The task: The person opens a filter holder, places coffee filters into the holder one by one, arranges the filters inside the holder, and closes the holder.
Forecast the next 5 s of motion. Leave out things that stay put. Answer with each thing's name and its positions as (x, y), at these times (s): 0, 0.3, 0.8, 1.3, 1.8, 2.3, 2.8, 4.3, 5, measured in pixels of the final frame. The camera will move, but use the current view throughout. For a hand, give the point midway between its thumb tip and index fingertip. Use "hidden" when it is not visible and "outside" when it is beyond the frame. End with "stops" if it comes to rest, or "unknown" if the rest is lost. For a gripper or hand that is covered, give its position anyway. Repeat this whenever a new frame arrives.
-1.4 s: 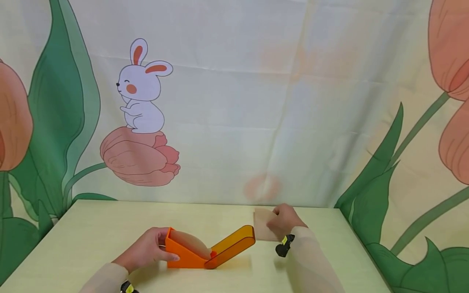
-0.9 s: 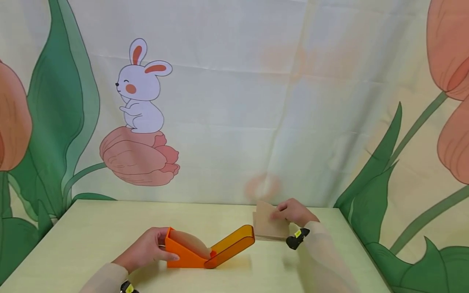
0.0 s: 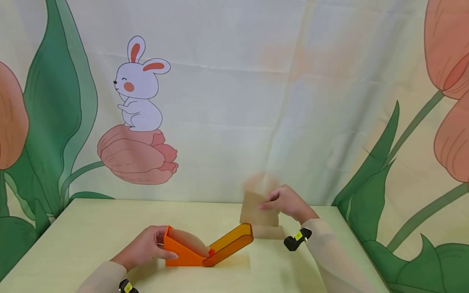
brown paper coffee filter: (258, 210) (252, 206) (239, 201) (220, 207) (210, 215) (206, 223) (201, 226) (188, 241) (185, 243)
right hand: (254, 202) (249, 198) (237, 194) (220, 198) (210, 204) (206, 210) (203, 215) (193, 230) (193, 238)

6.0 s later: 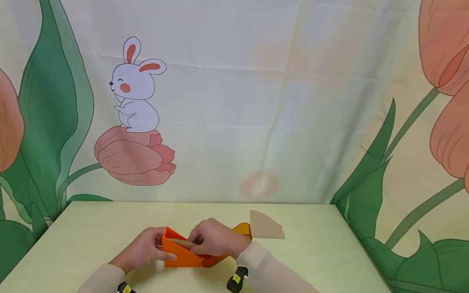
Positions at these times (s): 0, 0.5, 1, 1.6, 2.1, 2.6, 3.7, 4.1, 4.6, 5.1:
right hand: (190, 238) (199, 218) (243, 188) (257, 208) (258, 214) stops

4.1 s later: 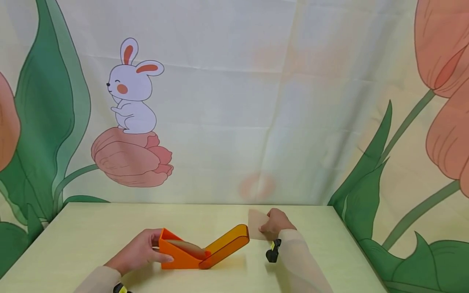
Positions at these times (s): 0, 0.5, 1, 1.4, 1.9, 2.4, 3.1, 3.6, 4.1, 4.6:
brown paper coffee filter: (259, 225) (259, 226) (259, 225) (261, 228) (259, 225) (255, 215) (245, 201) (228, 203) (211, 208) (201, 217)
right hand: (256, 216) (256, 216) (255, 216) (255, 217) (255, 213) (252, 206) (244, 194) (232, 195) (215, 200) (205, 208)

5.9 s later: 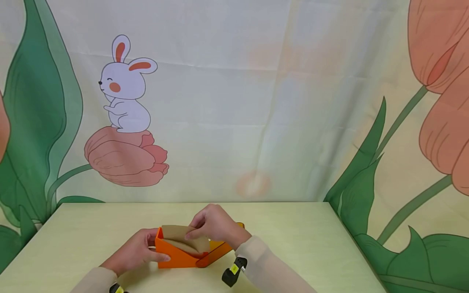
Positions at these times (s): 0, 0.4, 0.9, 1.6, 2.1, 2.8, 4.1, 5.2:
brown paper coffee filter: (182, 235) (181, 233) (179, 237) (178, 242) (178, 244) (176, 243) hidden hidden
right hand: (188, 226) (186, 224) (185, 229) (184, 237) (183, 240) (183, 239) (221, 223) (226, 222)

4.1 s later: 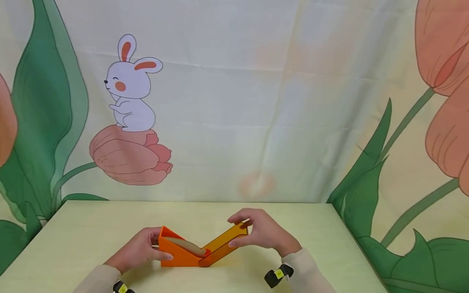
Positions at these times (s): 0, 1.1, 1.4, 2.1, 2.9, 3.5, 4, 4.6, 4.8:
right hand: (224, 223) (229, 221) (226, 218) (212, 217) (184, 217) (175, 221) (170, 223) stops

